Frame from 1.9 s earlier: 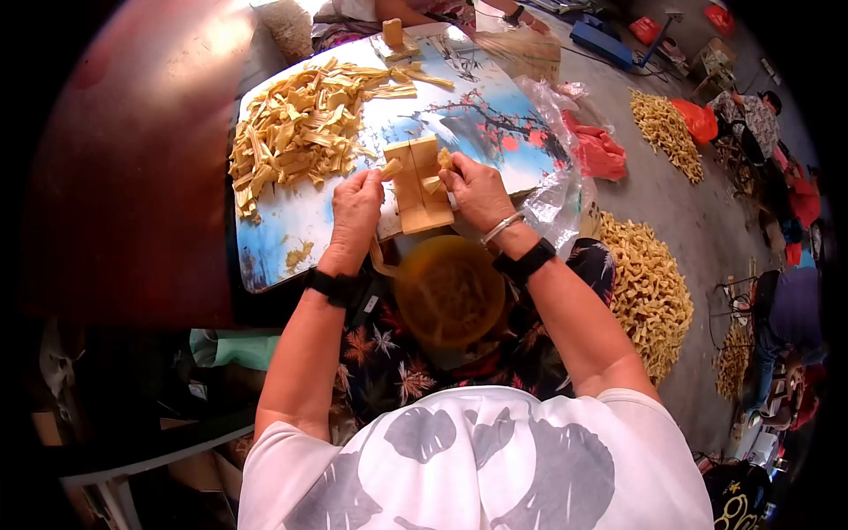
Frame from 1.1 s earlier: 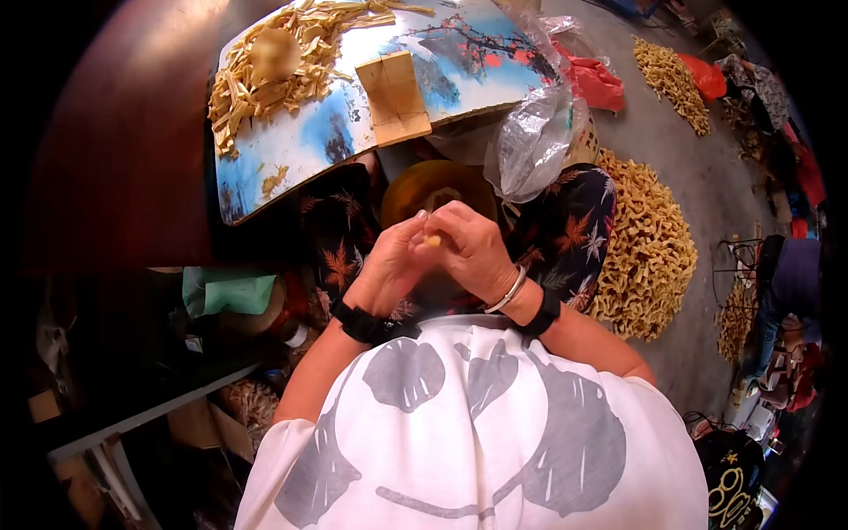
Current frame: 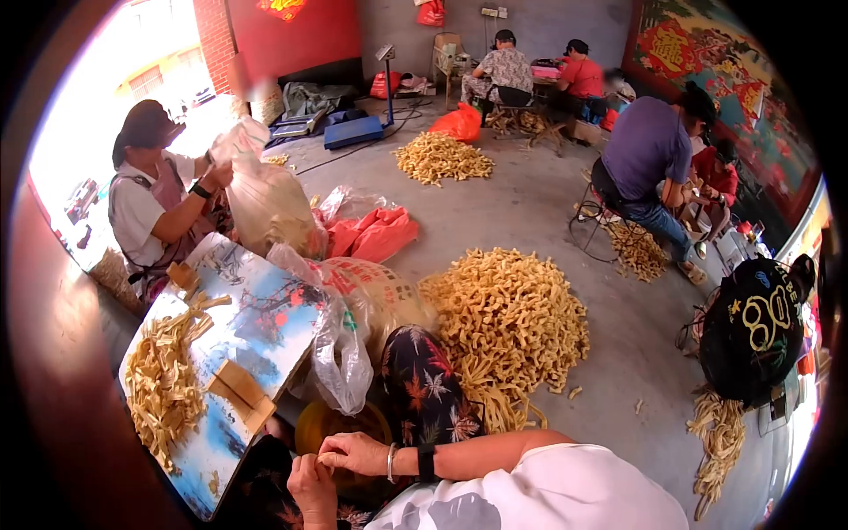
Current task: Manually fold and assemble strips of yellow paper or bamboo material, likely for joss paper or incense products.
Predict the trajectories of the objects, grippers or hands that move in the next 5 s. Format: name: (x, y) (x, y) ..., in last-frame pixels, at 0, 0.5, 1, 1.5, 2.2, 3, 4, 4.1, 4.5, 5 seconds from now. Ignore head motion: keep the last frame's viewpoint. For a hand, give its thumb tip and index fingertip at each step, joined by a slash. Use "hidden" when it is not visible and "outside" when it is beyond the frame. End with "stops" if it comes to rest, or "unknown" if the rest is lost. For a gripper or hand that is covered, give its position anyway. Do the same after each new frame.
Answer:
long yellow strip: (322, 461) (319, 456) (308, 461) (304, 454) (311, 452) (227, 387) (318, 482) (315, 471) (328, 460) (329, 457)
left hand: (319, 461)/(318, 457) (314, 462)/(318, 463) (294, 473)/(297, 474) (320, 452)/(323, 448) (313, 468)/(319, 474) (223, 394)/(228, 397) (308, 462)/(320, 461) (317, 463)/(323, 459) (323, 463)/(315, 446) (324, 458)/(324, 443)
right hand: (322, 457)/(326, 456) (315, 445)/(322, 454) (327, 459)/(334, 454) (315, 449)/(317, 446) (307, 455)/(308, 449) (238, 378)/(242, 372) (320, 486)/(315, 481) (326, 487)/(321, 482) (321, 446)/(321, 447) (329, 449)/(326, 460)

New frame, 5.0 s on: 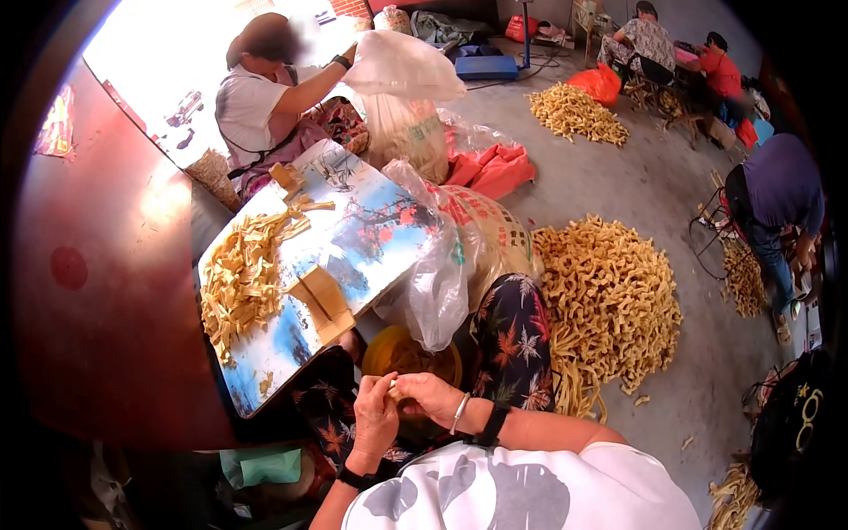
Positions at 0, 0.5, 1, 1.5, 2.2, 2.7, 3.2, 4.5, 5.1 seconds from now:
long yellow strip: (394, 390) (385, 381) (362, 370) (373, 375) (311, 297) (301, 324) (367, 392) (379, 383) (360, 378)
left hand: (388, 390)/(393, 375) (375, 383)/(374, 383) (372, 379)/(372, 369) (371, 391)/(376, 391) (300, 305)/(304, 305) (297, 324)/(305, 319) (361, 386)/(378, 397) (380, 388)/(383, 390) (367, 383)/(367, 374)
right hand: (396, 381)/(388, 391) (393, 376)/(400, 376) (386, 380)/(391, 376) (364, 388)/(367, 387) (319, 283)/(325, 281) (355, 320)/(356, 315) (367, 394)/(367, 388) (382, 374)/(379, 381) (377, 386)/(381, 386)

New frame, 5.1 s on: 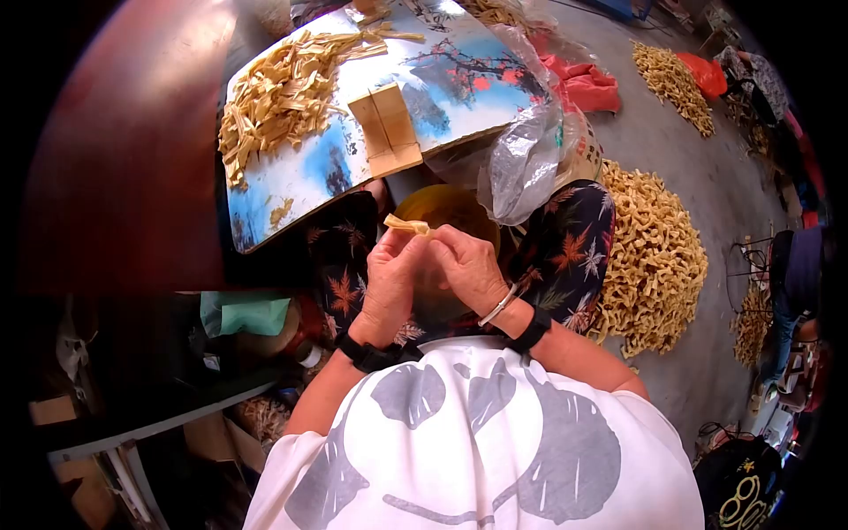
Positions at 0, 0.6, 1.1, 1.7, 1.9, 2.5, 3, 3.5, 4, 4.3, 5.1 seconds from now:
long yellow strip: (412, 228) (417, 216) (390, 147) (352, 128) (368, 165) (421, 252) (433, 248) (421, 251) (411, 241) (403, 225) (402, 234)
left hand: (420, 236)/(421, 225) (408, 243)/(419, 251) (375, 157)/(372, 162) (349, 131)/(359, 136) (367, 164)/(378, 160) (423, 248)/(425, 239) (419, 251)/(428, 243) (414, 248)/(414, 238) (388, 233)/(385, 226) (405, 239)/(403, 223) (388, 242)/(394, 243)
right hand: (432, 243)/(433, 245) (404, 233)/(417, 222) (401, 129)/(406, 139) (419, 134)/(425, 128) (428, 192)/(435, 176) (415, 290)/(417, 285) (437, 234)/(437, 241) (431, 245)/(417, 249) (430, 250)/(435, 253) (416, 251)/(426, 246) (413, 220)/(416, 217)

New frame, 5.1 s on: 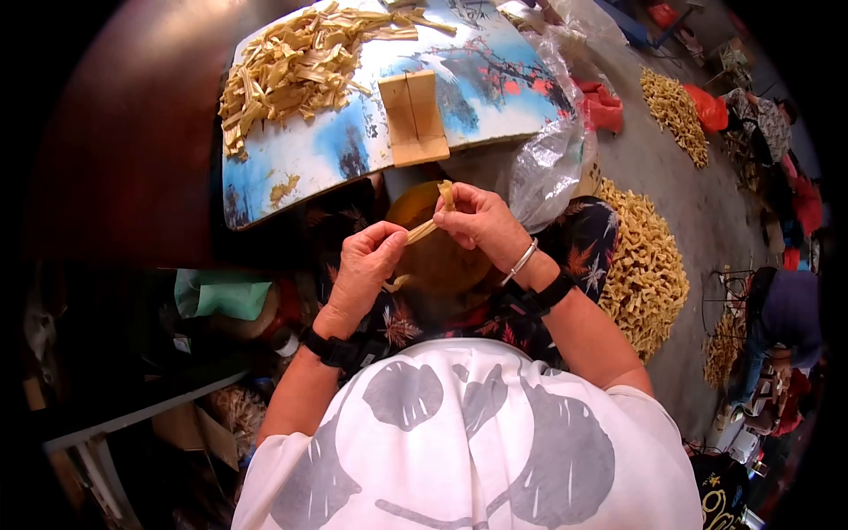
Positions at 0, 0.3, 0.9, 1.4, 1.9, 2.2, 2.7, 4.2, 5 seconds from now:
long yellow strip: (423, 229) (413, 119) (365, 116) (450, 205) (451, 266) (489, 251) (468, 245) (449, 240) (451, 234)
left hand: (406, 236)/(411, 238) (395, 127)/(391, 131) (358, 114)/(368, 120) (436, 214)/(437, 211) (450, 251)/(457, 253) (476, 252)/(483, 243) (454, 234)/(472, 215) (435, 249)/(434, 241) (438, 251)/(444, 251)
right hand: (437, 216)/(439, 213) (439, 106)/(438, 112) (452, 137)/(460, 134) (460, 197)/(458, 199) (456, 263)/(455, 251) (494, 222)/(482, 219) (463, 230)/(452, 224) (448, 220)/(454, 222) (459, 205)/(457, 213)

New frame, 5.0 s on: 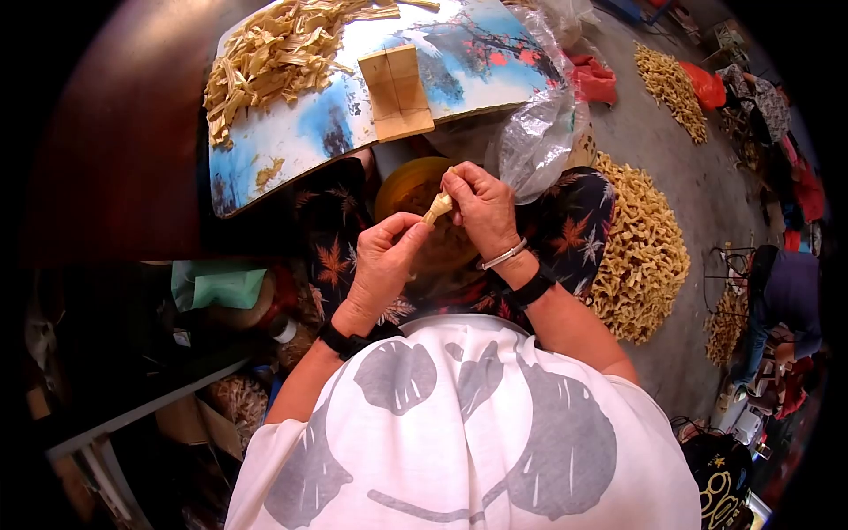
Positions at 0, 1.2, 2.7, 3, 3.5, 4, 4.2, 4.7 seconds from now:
long yellow strip: (439, 207) (401, 77) hidden hidden hidden hidden hidden hidden
long yellow strip: hidden hidden (467, 181) (471, 201) (463, 228) (450, 221) (449, 222) (434, 218)
left hand: (426, 224)/(432, 224) (363, 78)/(366, 83) (471, 138)/(486, 119) (456, 190)/(462, 183) (439, 223)/(441, 215) (443, 214)/(449, 190) (439, 220)/(451, 205) (421, 206)/(424, 202)
right hand: (445, 176)/(444, 185) (415, 78)/(416, 72) (491, 224)/(492, 211) (510, 196)/(507, 193) (472, 219)/(471, 211) (457, 206)/(452, 206) (458, 212)/(440, 215) (446, 220)/(437, 232)

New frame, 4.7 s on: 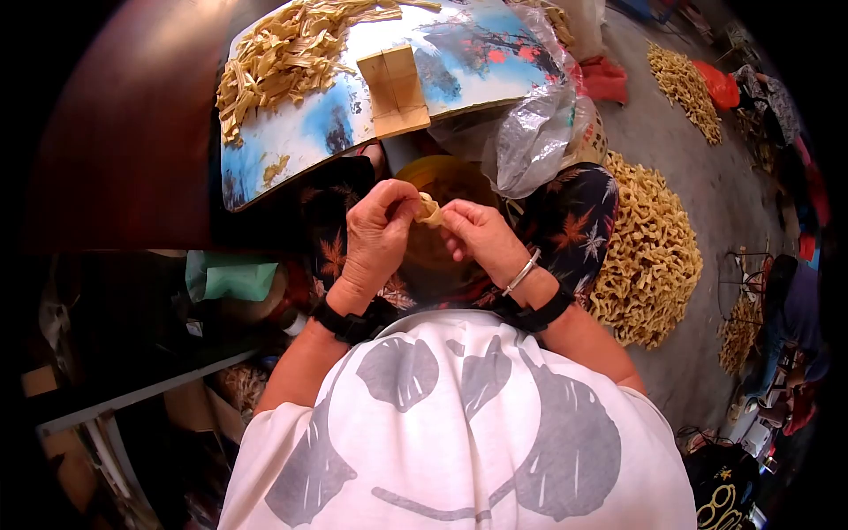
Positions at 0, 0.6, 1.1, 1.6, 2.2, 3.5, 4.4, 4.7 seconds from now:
long yellow strip: (428, 211) (418, 191) (429, 181) (397, 116) (360, 83) (479, 166) (451, 177) (440, 181)
left hand: (415, 199)/(417, 196) (425, 203)/(431, 190) (414, 202)/(421, 218) (377, 129)/(382, 132) (355, 88)/(365, 89) (453, 169)/(472, 159) (438, 155)/(452, 118) (417, 166)/(428, 144)
right hand: (440, 214)/(433, 226) (435, 187)/(441, 188) (413, 196)/(417, 193) (410, 93)/(412, 104) (424, 80)/(430, 84) (475, 185)/(484, 176) (448, 158)/(445, 154) (455, 171)/(435, 172)

